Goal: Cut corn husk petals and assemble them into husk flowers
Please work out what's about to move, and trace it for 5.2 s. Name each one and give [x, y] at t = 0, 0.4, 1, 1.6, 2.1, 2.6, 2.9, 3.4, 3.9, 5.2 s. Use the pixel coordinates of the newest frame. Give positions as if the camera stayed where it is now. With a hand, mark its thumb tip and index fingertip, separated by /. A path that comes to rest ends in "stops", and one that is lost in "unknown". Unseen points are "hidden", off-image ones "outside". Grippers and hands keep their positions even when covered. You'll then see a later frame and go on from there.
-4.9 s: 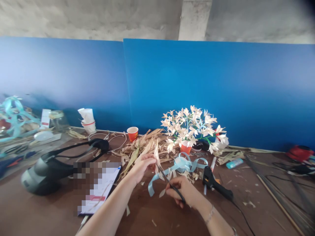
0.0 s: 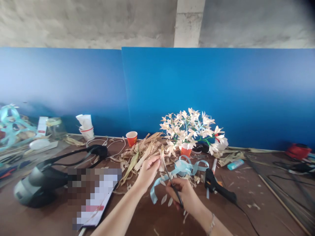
black-handled scissors: [172, 184] [172, 183] [172, 183] [172, 184] [172, 189] [173, 190] [173, 191] [173, 191] [172, 190] [174, 187]
left hand: [161, 160]/[165, 156] [163, 161]/[166, 158] [162, 161]/[165, 159] [162, 162]/[162, 157] [160, 159]/[160, 157] [160, 160]/[160, 157] [159, 160]/[159, 158] [159, 158]/[157, 162] stops

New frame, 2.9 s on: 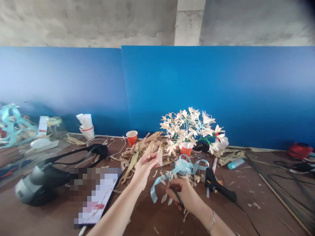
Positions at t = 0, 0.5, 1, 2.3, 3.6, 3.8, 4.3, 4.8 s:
black-handled scissors: [173, 189] [173, 190] [173, 189] [174, 186] [171, 183] stops
left hand: [159, 159]/[160, 157] [159, 157]/[157, 161] [160, 157]/[156, 162] [161, 159]/[159, 162] [158, 157]/[157, 160] [158, 158]/[157, 161] [160, 161]/[159, 164] [160, 161]/[159, 164]

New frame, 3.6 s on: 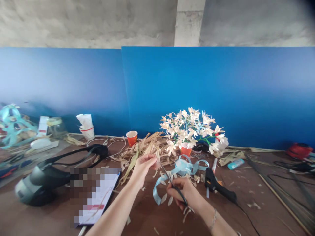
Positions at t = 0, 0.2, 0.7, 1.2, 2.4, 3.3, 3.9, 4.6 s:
black-handled scissors: [171, 183] [171, 183] [171, 183] [173, 184] [182, 181] [180, 178] stops
small pale corn husk piece: [158, 159] [158, 159] [161, 159] [160, 159] [146, 154] hidden hidden hidden
left hand: [158, 157]/[157, 160] [158, 158]/[157, 161] [160, 161]/[159, 164] [160, 161]/[159, 164] [155, 165]/[154, 167] [163, 179]/[166, 176] [161, 176]/[166, 173] [161, 170]/[163, 173]
right hand: [166, 190]/[168, 193] [166, 191]/[168, 195] [166, 191]/[168, 193] [168, 192]/[170, 194] [181, 180]/[183, 176] [182, 183]/[182, 172] [181, 180]/[179, 179] [178, 179]/[174, 176]

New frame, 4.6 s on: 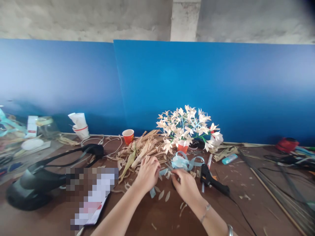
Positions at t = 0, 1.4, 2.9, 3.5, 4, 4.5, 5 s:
left hand: [158, 168]/[160, 170] [165, 172]/[166, 175] [160, 174]/[163, 175] [165, 176]/[167, 177] [164, 174]/[164, 178] [156, 173]/[157, 175] [153, 186]/[157, 185]
right hand: [174, 175]/[171, 173] [174, 172]/[172, 169] [172, 174]/[168, 173] [172, 175]/[170, 178] [176, 174]/[174, 178] [175, 172]/[173, 177] [174, 174]/[171, 176]

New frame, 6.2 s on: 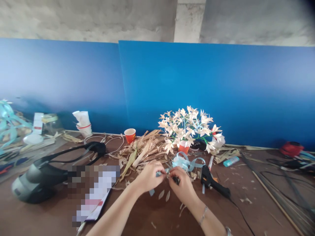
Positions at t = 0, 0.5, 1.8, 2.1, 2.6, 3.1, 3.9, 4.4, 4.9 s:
black-handled scissors: [175, 178] [175, 177] [176, 173] [176, 173] [175, 174] [175, 176] [177, 169] [174, 170] [173, 171]
long greenish husk strip: [130, 161] [130, 161] [130, 161] [130, 161] hidden hidden [133, 156] [131, 157] [131, 143]
left hand: [164, 174]/[166, 177] [165, 177]/[166, 180] [159, 169]/[160, 172] [156, 165]/[157, 170] [140, 158]/[144, 156] [141, 160]/[144, 160] [131, 151]/[135, 149] [128, 152]/[130, 152] [130, 153]/[131, 149]
right hand: [171, 177]/[169, 180] [172, 177]/[170, 181] [176, 172]/[175, 176] [176, 171]/[175, 176] [178, 172]/[180, 178] [179, 180]/[178, 174] [181, 174]/[179, 167] [179, 175]/[175, 168] [177, 176]/[174, 169]

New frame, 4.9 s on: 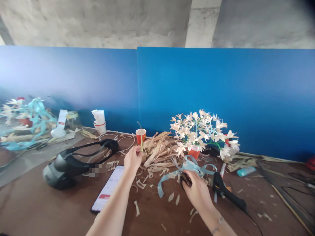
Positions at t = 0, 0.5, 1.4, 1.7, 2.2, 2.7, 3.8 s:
black-handled scissors: [183, 175] [178, 175] [168, 164] [167, 163] [168, 160] [164, 161] [159, 160]
long greenish husk strip: [142, 143] [144, 149] [140, 153] [140, 153] [140, 153] hidden hidden
wide tan corn husk: hidden hidden [159, 152] [158, 149] [158, 148] [154, 143] [151, 144]
left hand: [140, 152]/[141, 149] [152, 159]/[152, 159] [151, 158]/[153, 159] [153, 158]/[152, 156] [153, 155]/[154, 154] [146, 151]/[149, 152] [151, 152]/[149, 153]
right hand: [187, 180]/[183, 172] [184, 181]/[178, 172] [173, 168]/[170, 168] [172, 167]/[170, 167] [172, 165]/[169, 163] [168, 165]/[166, 164] [164, 165]/[160, 162]

